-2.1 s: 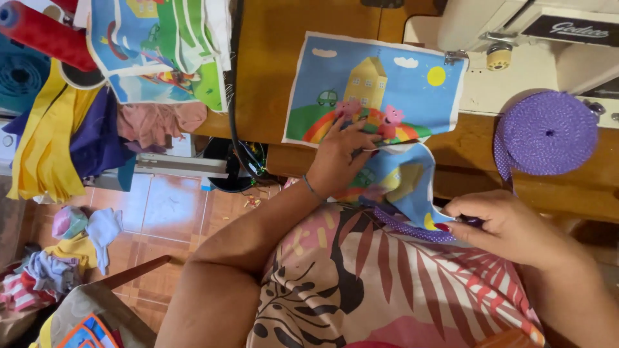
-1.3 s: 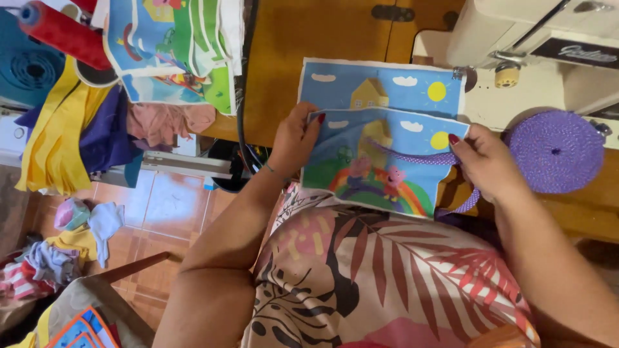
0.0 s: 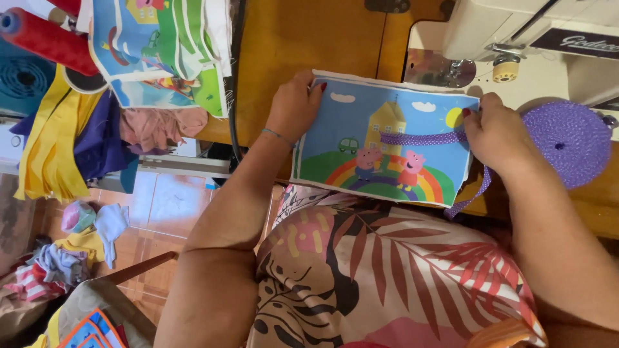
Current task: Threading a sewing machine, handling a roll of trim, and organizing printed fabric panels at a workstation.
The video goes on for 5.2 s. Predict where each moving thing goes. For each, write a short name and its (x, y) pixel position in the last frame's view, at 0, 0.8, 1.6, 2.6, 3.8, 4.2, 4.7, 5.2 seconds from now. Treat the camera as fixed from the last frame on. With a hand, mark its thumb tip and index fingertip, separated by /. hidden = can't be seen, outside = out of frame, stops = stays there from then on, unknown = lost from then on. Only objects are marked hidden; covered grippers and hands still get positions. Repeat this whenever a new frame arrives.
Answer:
Peppa Pig fabric panel: (384, 140) (385, 134) (384, 127) (382, 123) outside (212, 2) (156, 44) (156, 44)
Peppa Pig fabric panel: (365, 115) (365, 115) (365, 115) (365, 115) (365, 115) (365, 115) (375, 141) (367, 136)
purple polka-dot trim: (445, 138) (472, 186) (456, 188) (439, 210) (441, 208) (440, 209) (482, 233) (514, 234)
left hand: (318, 86)/(311, 95) (324, 79)/(311, 79) (400, 131)/(406, 94) (314, 70)/(307, 61) outside (185, 11)/outside (358, 164)/(361, 122) (393, 168)/(413, 157)
right hand: (470, 112)/(479, 115) (487, 162)/(481, 149) (447, 196)/(447, 190) (442, 197)/(431, 188) (442, 193)/(441, 201) (438, 194)/(440, 204) (514, 243)/(490, 220) (519, 223)/(519, 202)

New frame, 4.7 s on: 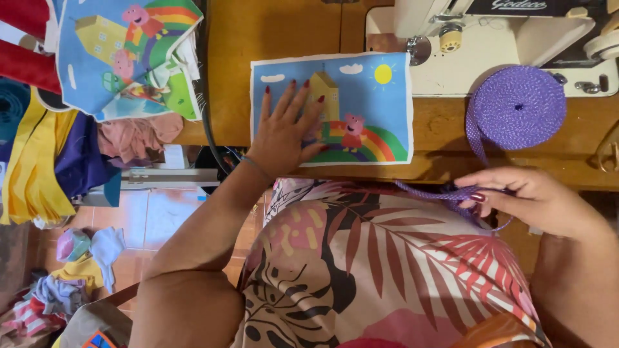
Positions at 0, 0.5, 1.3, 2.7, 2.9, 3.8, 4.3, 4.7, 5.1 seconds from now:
Peppa Pig fabric panel: (332, 111) (330, 109) (330, 127) (328, 145) (328, 144) (342, 138) (336, 133) stops
purple polka-dot trim: (455, 194) (483, 191) (436, 160) (408, 144) (408, 144) (426, 135) (426, 132) (424, 133) (419, 134)
left hand: (329, 143)/(326, 103) (363, 144)/(380, 130) (390, 73)/(384, 59) (388, 96)/(389, 92) (386, 96)/(390, 92) (401, 70)/(409, 64) (403, 106)/(406, 77) stops
right hand: (484, 199)/(460, 181) (486, 179)/(483, 159) (455, 169)/(447, 159) (406, 119)/(400, 119) (405, 120)/(399, 120) (412, 93)/(417, 85) (412, 90)/(418, 76) (414, 89)/(420, 75) (407, 87)/(408, 72)

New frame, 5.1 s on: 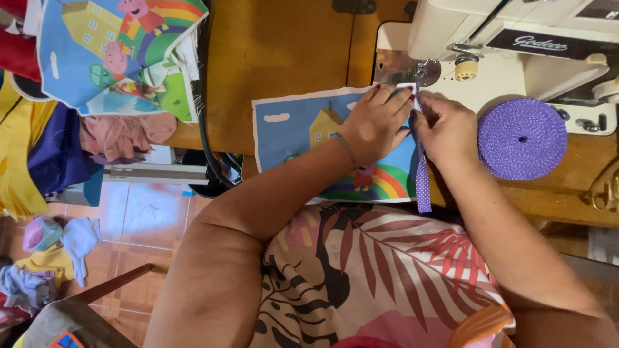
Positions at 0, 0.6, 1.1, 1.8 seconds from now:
Peppa Pig fabric panel: (335, 146) (334, 147) (335, 147) (332, 131)
right hand: (414, 111)/(417, 97) (419, 117)/(418, 110) (423, 111)/(416, 89) (436, 73)/(437, 71)

